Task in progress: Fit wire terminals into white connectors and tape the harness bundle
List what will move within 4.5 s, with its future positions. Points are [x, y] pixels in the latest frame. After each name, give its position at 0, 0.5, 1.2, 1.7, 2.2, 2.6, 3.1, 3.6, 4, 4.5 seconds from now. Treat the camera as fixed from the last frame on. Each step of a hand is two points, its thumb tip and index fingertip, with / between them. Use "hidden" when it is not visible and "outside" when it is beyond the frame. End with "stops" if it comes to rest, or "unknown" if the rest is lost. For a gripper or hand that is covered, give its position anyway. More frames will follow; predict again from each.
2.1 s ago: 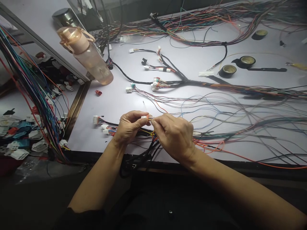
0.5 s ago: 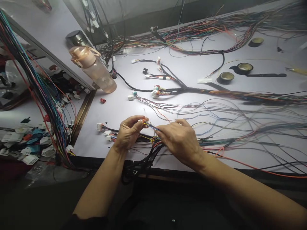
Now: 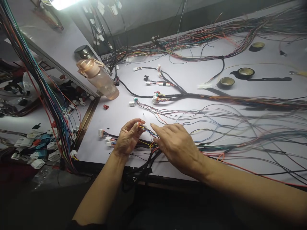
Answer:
white and orange connector with colored wires: [140, 125] [140, 125] [142, 126] [141, 127] [143, 126] [146, 121] [154, 118] [153, 111] [150, 111] [149, 111]
left hand: [138, 125]/[139, 121] [139, 125]/[139, 121] [139, 125]/[140, 123] [139, 126]/[141, 124] [141, 125]/[143, 123] [145, 124]/[150, 119] [157, 118]/[157, 114] [151, 119]/[153, 112] [159, 103]/[161, 96] [158, 99]/[160, 103]
right hand: [156, 140]/[151, 127] [154, 143]/[144, 136] [150, 136]/[150, 132] [148, 137]/[154, 147] [150, 138]/[157, 148] [154, 133]/[152, 141] [157, 131]/[159, 142] [159, 127]/[159, 138] stops

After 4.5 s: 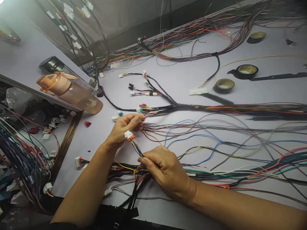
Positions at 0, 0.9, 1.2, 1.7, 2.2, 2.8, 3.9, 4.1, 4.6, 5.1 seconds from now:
white and orange connector with colored wires: [129, 135] [133, 134] [132, 135] [125, 144] [118, 156] [127, 139] [129, 145] [129, 145] [129, 145] [132, 143]
left hand: [141, 117]/[145, 121] [139, 115]/[143, 121] [139, 116]/[143, 121] [140, 118]/[145, 117] [140, 118]/[145, 117] [121, 121]/[132, 118] [128, 137]/[132, 149] [128, 137]/[132, 149] [128, 139]/[135, 145] [136, 130]/[135, 115]
right hand: [142, 159]/[143, 171] [144, 156]/[143, 170] [142, 159]/[146, 173] [142, 164]/[139, 169] [143, 168]/[137, 166] [143, 155]/[142, 168] [145, 152]/[147, 162] [145, 151]/[149, 164] [133, 165]/[137, 154] [142, 151]/[142, 162]

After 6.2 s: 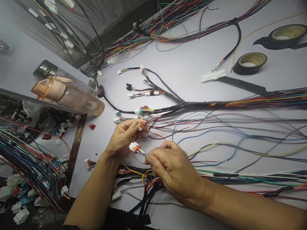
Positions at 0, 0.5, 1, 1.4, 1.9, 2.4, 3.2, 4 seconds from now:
left hand: [141, 122]/[146, 124] [141, 127]/[143, 122] [143, 128]/[142, 121] [140, 122]/[143, 120] [139, 119]/[146, 121] [139, 119]/[144, 125] [140, 121]/[144, 128] [140, 121]/[145, 131]

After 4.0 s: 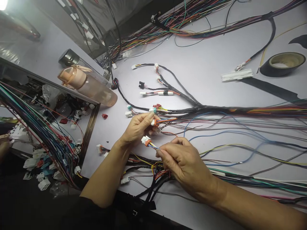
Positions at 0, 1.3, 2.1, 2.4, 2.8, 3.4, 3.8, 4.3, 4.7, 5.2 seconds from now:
white and orange connector with colored wires: [146, 141] [147, 142] [147, 142] [147, 142] [147, 141] [147, 141] [148, 140] [149, 139] [144, 148] [134, 154]
left hand: [155, 114]/[158, 124] [154, 119]/[160, 121] [155, 122]/[158, 118] [152, 121]/[157, 117] [151, 122]/[157, 118] [155, 124]/[158, 119] [155, 124]/[158, 120] [154, 125]/[157, 118] [143, 150]/[148, 142] [135, 154]/[138, 149]
right hand: [160, 150]/[165, 164] [159, 151]/[162, 167] [159, 151]/[163, 167] [159, 151]/[163, 167] [159, 151]/[164, 167] [160, 152]/[165, 169] [163, 150]/[165, 172] [159, 153]/[163, 170] [159, 155]/[157, 156] [152, 169]/[152, 171]

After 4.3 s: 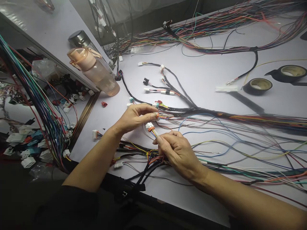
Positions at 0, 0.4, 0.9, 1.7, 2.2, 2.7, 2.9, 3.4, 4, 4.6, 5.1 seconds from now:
white and orange connector with colored wires: [150, 127] [145, 133] [136, 137] [138, 139] [140, 141] [144, 143] [143, 142] [147, 143] [145, 139] [143, 140] [141, 140]
left hand: [156, 116]/[159, 111] [145, 134]/[149, 129] [137, 137]/[139, 134] [138, 141]/[139, 137] [141, 143]/[140, 138] [146, 147]/[146, 140] [145, 146]/[145, 139] [148, 148]/[148, 142] [146, 143]/[145, 136] [144, 143]/[143, 136] [141, 143]/[140, 136]
right hand: [158, 138]/[159, 154] [159, 140]/[155, 142] [151, 149]/[150, 152] [148, 144]/[150, 145] [149, 146]/[148, 149] [154, 148]/[153, 152] [153, 148]/[152, 150] [155, 148]/[152, 149] [170, 154]/[168, 157] [164, 155]/[160, 156] [155, 152]/[152, 157]

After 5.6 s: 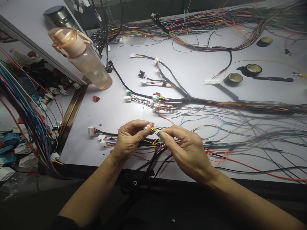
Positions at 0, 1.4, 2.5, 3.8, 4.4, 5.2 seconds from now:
white and orange connector with colored wires: [149, 128] [154, 130] [152, 128] [151, 124] [151, 121] [153, 120]
left hand: [150, 132]/[148, 125] [154, 137]/[154, 128] [152, 131]/[152, 124] [152, 123]/[151, 119] [149, 121]/[149, 118] [153, 121]/[154, 117]
right hand: [162, 133]/[158, 139] [164, 137]/[162, 137] [167, 133]/[165, 136] [166, 133]/[171, 142] [171, 123]/[172, 131] [168, 107]/[167, 111]

